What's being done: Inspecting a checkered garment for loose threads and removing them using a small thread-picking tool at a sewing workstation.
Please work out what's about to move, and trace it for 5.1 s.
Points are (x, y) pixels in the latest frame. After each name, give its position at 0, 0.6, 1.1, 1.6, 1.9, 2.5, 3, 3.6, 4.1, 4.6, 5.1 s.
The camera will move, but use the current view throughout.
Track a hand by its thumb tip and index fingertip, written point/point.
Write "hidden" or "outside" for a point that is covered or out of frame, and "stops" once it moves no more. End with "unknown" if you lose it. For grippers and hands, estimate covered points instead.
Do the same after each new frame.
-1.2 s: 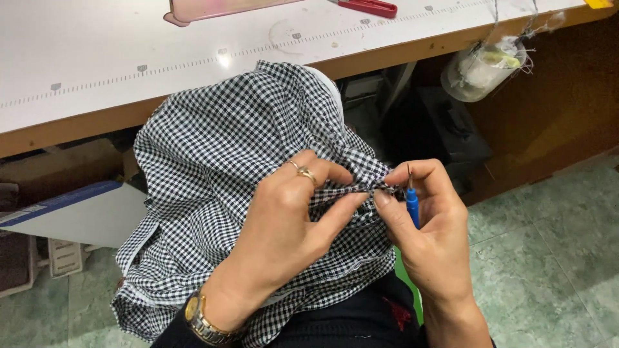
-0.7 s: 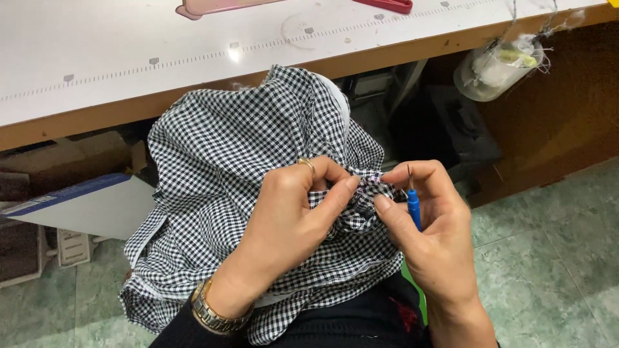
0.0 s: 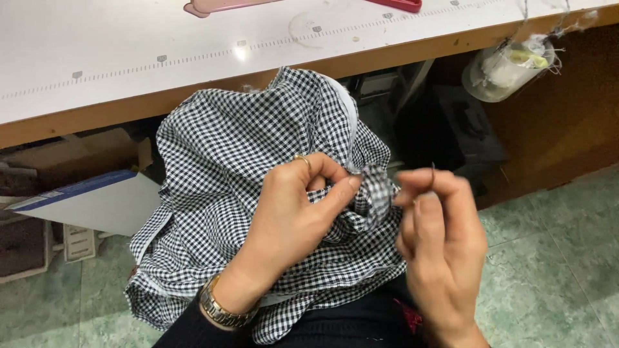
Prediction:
black and white checkered garment: (259, 191) (259, 191) (258, 190) (257, 190) (257, 189) (256, 189) (257, 191) (258, 191) (259, 187) (243, 148) (210, 147)
blue seam ripper: (430, 189) (395, 247) (394, 243) (393, 242) (392, 241) hidden hidden (400, 208) (461, 125) (386, 8) (360, 7)
left hand: (358, 180)/(347, 195) (349, 170)/(348, 191) (349, 172)/(347, 192) (348, 173)/(346, 193) (348, 174)/(347, 193) (348, 174)/(350, 190) (351, 182)/(348, 198) (352, 181)/(352, 195) (367, 207)/(361, 183) (341, 141)/(345, 127) (304, 147)/(306, 144)
right hand: (417, 196)/(401, 179) (368, 211)/(366, 186) (366, 208)/(369, 185) (366, 207)/(368, 186) (366, 205)/(368, 186) (368, 202)/(370, 187) (361, 191)/(359, 185) (366, 194)/(372, 190) (461, 136)/(439, 137) (366, 4)/(362, 2) (339, 27)/(332, 52)

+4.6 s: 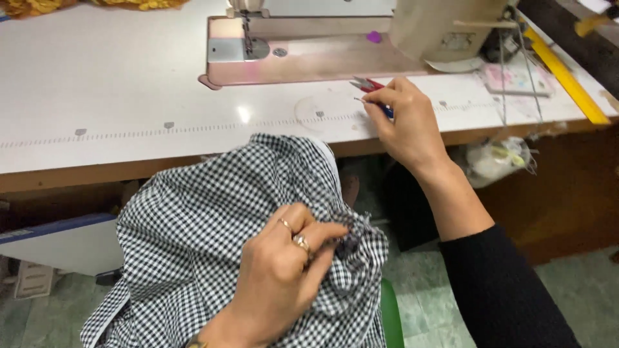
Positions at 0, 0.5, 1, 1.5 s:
black and white checkered garment: (237, 242) (203, 233) (211, 251) (290, 280)
blue seam ripper: (384, 108) (360, 102) stops
left hand: (335, 241)/(340, 231) (298, 244)/(300, 242) (281, 299)/(273, 262) (216, 344)/(229, 340)
right hand: (367, 104)/(363, 100) (342, 137)/(333, 152) (311, 281)/(296, 257) (463, 239)/(446, 220)

